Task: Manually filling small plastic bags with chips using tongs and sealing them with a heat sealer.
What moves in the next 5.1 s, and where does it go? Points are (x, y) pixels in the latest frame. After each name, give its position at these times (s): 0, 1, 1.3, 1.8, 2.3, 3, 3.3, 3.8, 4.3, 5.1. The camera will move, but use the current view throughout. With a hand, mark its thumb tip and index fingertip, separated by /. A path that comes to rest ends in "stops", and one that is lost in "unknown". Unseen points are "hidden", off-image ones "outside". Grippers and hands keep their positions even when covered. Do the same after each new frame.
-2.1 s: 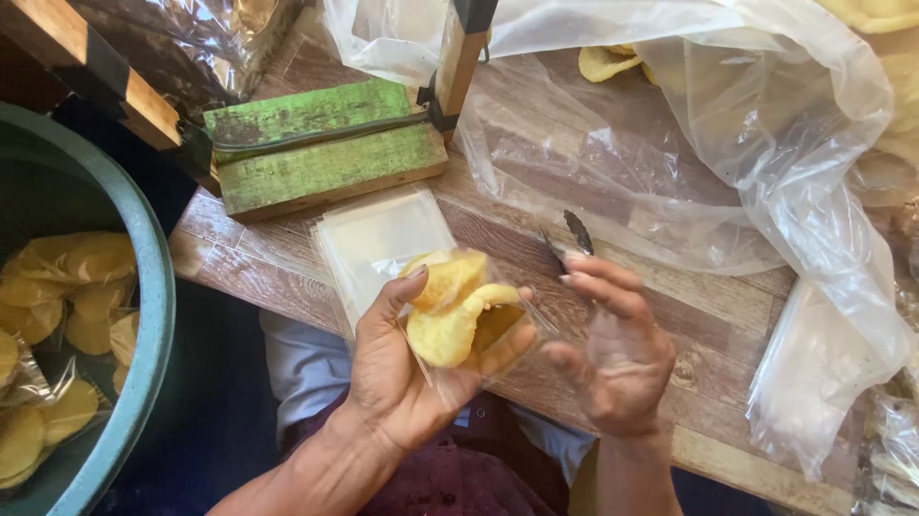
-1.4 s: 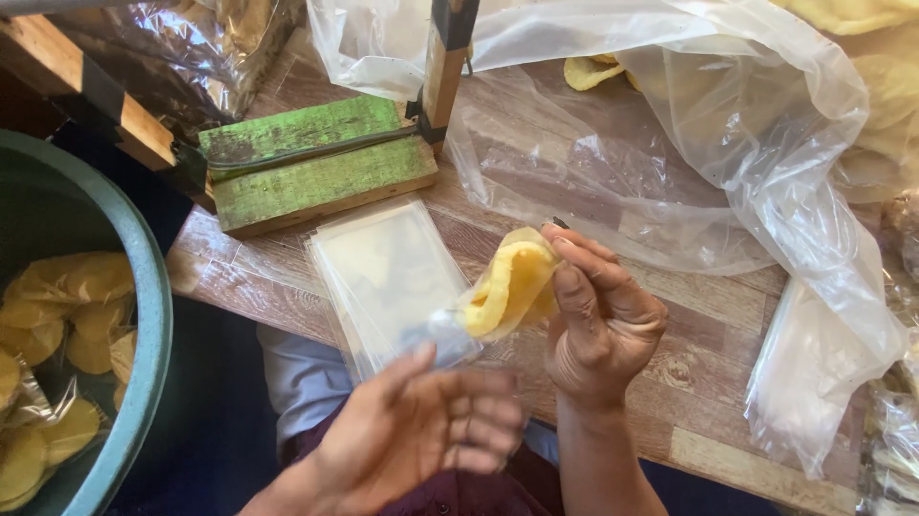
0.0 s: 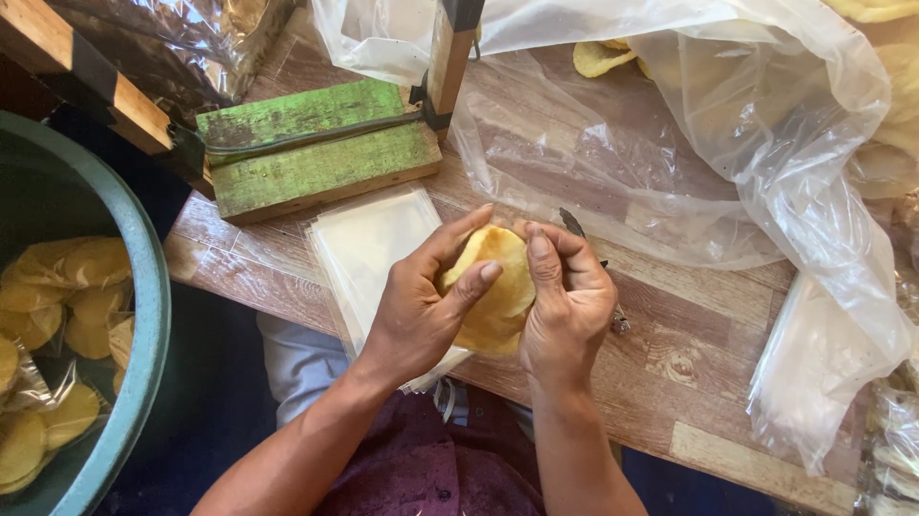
small clear bag of chips: (491, 290) (463, 270) (471, 285) (470, 288) (479, 290) (465, 306) (463, 303) (466, 299) (462, 301) (475, 301)
left hand: (495, 261)/(488, 200) (429, 219)/(441, 186) (442, 230)/(459, 204) (448, 232)/(455, 209) (460, 248)/(459, 210) (427, 237)/(433, 219) (425, 235)/(437, 227) (442, 236)/(450, 229) (431, 234)/(410, 189) (448, 267)/(451, 226)
right hand: (538, 238)/(528, 230) (488, 314)/(505, 245) (492, 255)/(504, 219) (507, 238)/(506, 230) (541, 234)/(532, 227) (534, 248)/(533, 239) (538, 246)/(530, 240) (548, 243)/(541, 242) (539, 249)/(550, 226) (533, 276)/(539, 245)

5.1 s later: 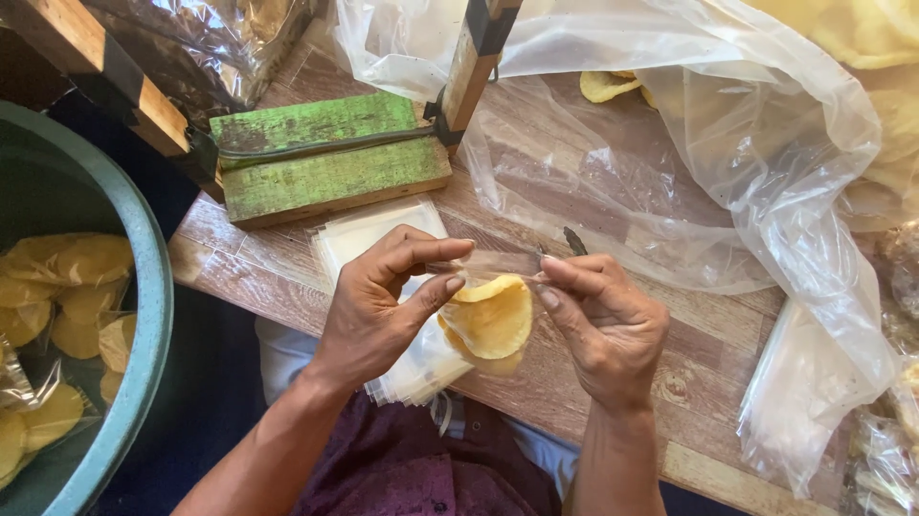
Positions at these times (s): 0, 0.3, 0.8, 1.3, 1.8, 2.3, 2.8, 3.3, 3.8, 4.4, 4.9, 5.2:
small clear bag of chips: (487, 312) (482, 308) (479, 303) (459, 273) (360, 204) (324, 153) (313, 123) (312, 113) (312, 109) (311, 109) (306, 110) (303, 111)
left hand: (462, 278)/(467, 238) (451, 280)/(459, 238) (435, 280)/(449, 245) (416, 256)/(394, 255) (279, 126)/(286, 150) (203, 76)/(221, 92) (169, 39)/(204, 52) (160, 18)/(197, 27) (161, 15)/(197, 24) (161, 11)/(195, 17) (154, 17)/(185, 24) (149, 28)/(178, 30)
right hand: (542, 290)/(550, 260) (526, 299)/(543, 265) (523, 300)/(539, 266) (510, 278)/(520, 266) (436, 138)/(429, 142) (404, 69)/(405, 88) (400, 42)/(396, 57) (395, 18)/(397, 33) (396, 16)/(397, 26) (396, 13)/(397, 21) (384, 7)/(388, 13) (373, 4)/(379, 15)

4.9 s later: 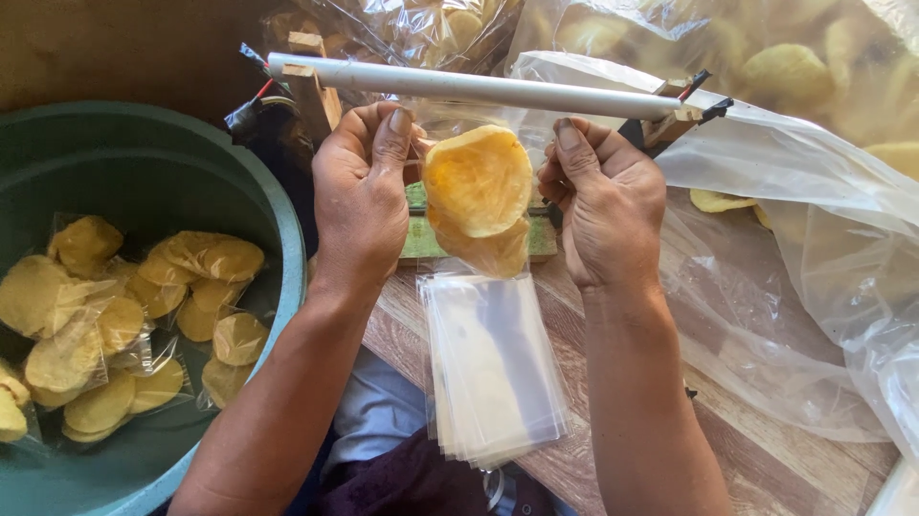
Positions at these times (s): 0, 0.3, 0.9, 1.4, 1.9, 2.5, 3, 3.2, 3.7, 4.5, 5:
small clear bag of chips: (478, 191) (474, 192) (493, 197) (497, 205) (537, 280) (531, 402) (521, 398) (548, 411) (533, 387) (193, 271) (193, 271)
left hand: (398, 114)/(411, 118) (392, 120)/(405, 121) (421, 113)/(432, 119) (431, 114)/(443, 120) (494, 219)/(495, 187) (558, 374)/(546, 374) (523, 370)/(522, 380) (553, 374)/(549, 388) (542, 443)/(529, 376) (462, 397)/(472, 378) (496, 429)/(494, 395)
right hand: (563, 126)/(560, 128) (556, 123)/(553, 129) (584, 133)/(579, 135) (593, 149)/(586, 151) (645, 242)/(637, 237) (575, 386)/(572, 374) (680, 406)/(674, 404) (564, 491)/(578, 359) (574, 447)/(559, 368) (520, 456)/(516, 422) (527, 451)/(541, 447)

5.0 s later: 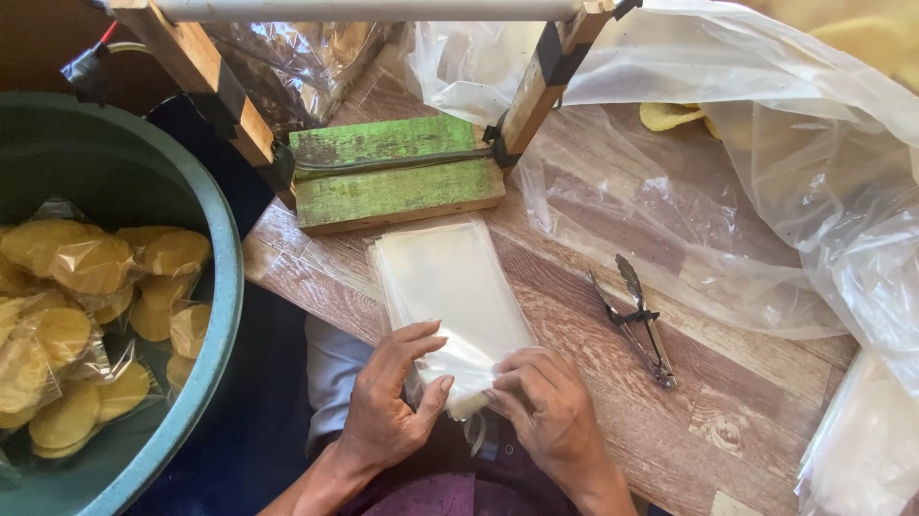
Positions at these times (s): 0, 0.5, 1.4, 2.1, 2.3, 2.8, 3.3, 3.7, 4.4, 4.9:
small clear plastic bag: (452, 308) (460, 298) (470, 299) (487, 314) (501, 312) (498, 314) (492, 315) (476, 306) (476, 302) (486, 299)
large plastic sack of chips: (798, 158) (798, 158) (798, 158) (798, 158) (798, 158) (798, 158) (798, 158) (798, 158) (798, 158) (879, 164)
left hand: (448, 377)/(441, 345) (437, 372)/(436, 334) (449, 365)/(430, 314) (477, 407)/(440, 327) (495, 391)/(490, 357) (485, 380)/(482, 360) (487, 391)/(477, 357) (478, 374)/(479, 367) (483, 364)/(501, 361) (493, 366)/(508, 361)
right hand: (485, 394)/(498, 388) (494, 374)/(498, 349) (484, 370)/(495, 367) (495, 387)/(521, 391) (482, 379)/(509, 397) (507, 391)/(502, 385) (493, 376)/(503, 381) (506, 367)/(528, 351) (631, 329)/(645, 310) (727, 200)/(761, 180)

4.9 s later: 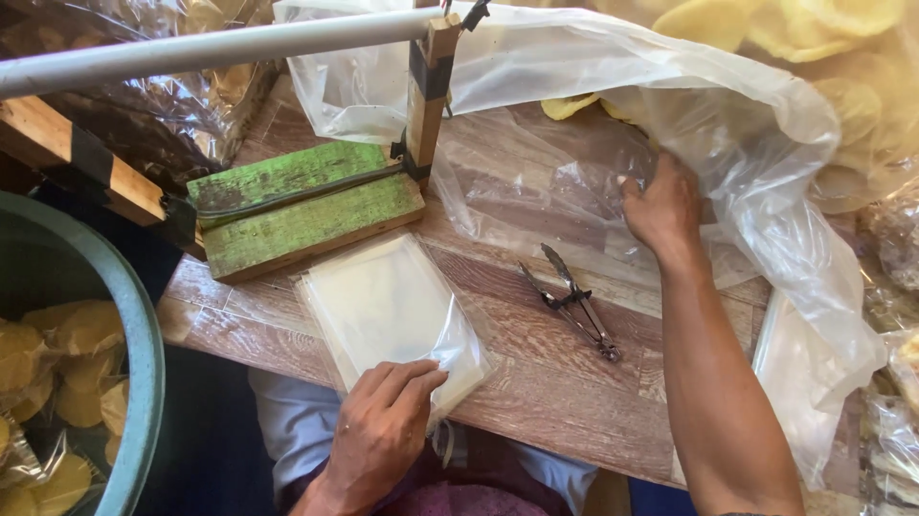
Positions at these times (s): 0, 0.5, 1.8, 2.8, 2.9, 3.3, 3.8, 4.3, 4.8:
metal tongs: (572, 300) (572, 300) (572, 300) (585, 300) (592, 302) (640, 324) (652, 307) (641, 293) (643, 283)
large plastic sack of chips: (725, 129) (772, 67) (775, 70) (760, 142) stops
left hand: (429, 382)/(441, 374) (430, 387)/(444, 378) (441, 382)/(442, 381) (446, 366)/(441, 365) (441, 368)/(437, 371) (431, 371)/(442, 369) (448, 374)/(445, 368) (450, 378)/(446, 369) (448, 382)/(447, 364)
right hand: (625, 176)/(652, 152) (784, 41)/(864, 20) outside/(852, 23) (597, 331)/(600, 319) (603, 337)/(603, 322) (654, 338)/(615, 320) (664, 319)/(624, 319) (651, 298)/(619, 303) (651, 286)/(621, 288)

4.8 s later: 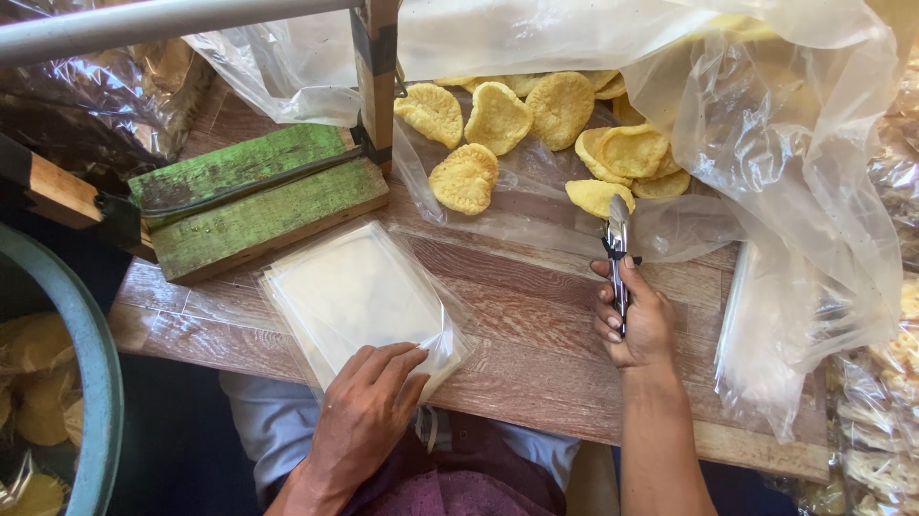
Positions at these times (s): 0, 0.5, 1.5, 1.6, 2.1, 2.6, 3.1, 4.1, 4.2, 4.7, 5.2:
metal tongs: (617, 258) (592, 321) (506, 412) (508, 404) (492, 405) (490, 396) (469, 361) (537, 376) (582, 320) (673, 219) (627, 228)
small clear plastic bag: (373, 304) (372, 302) (368, 295) (360, 294) (367, 297) (391, 278) (408, 298) (359, 318) (359, 321) (378, 355) (380, 358)
round yellow chip: (600, 199) (539, 258) (435, 362) (442, 355) (436, 349) (424, 345) (408, 324) (344, 316) (343, 321) (375, 357) (378, 353)
curled yellow chip: (633, 151) (633, 151) (633, 151) (633, 151) (633, 151) (633, 151) (633, 151) (633, 151) (633, 151) (633, 151) (590, 178)
left hand: (427, 371)/(424, 353) (438, 366)/(430, 339) (432, 386)/(440, 325) (440, 388)/(441, 326) (451, 394)/(438, 322) (445, 388)/(436, 326) (480, 424)/(482, 379) (357, 302)/(330, 275) (356, 304)/(333, 279) (374, 342)/(369, 307) (362, 341)/(372, 303)
right hand: (624, 261)/(596, 265) (605, 341)/(576, 339) (519, 434)/(511, 401) (518, 428)/(508, 399) (498, 424)/(480, 400) (499, 418)/(494, 385) (485, 395)/(473, 370) (558, 402)/(550, 360) (607, 356)/(598, 334) (677, 234)/(690, 228) (633, 251)/(654, 218)

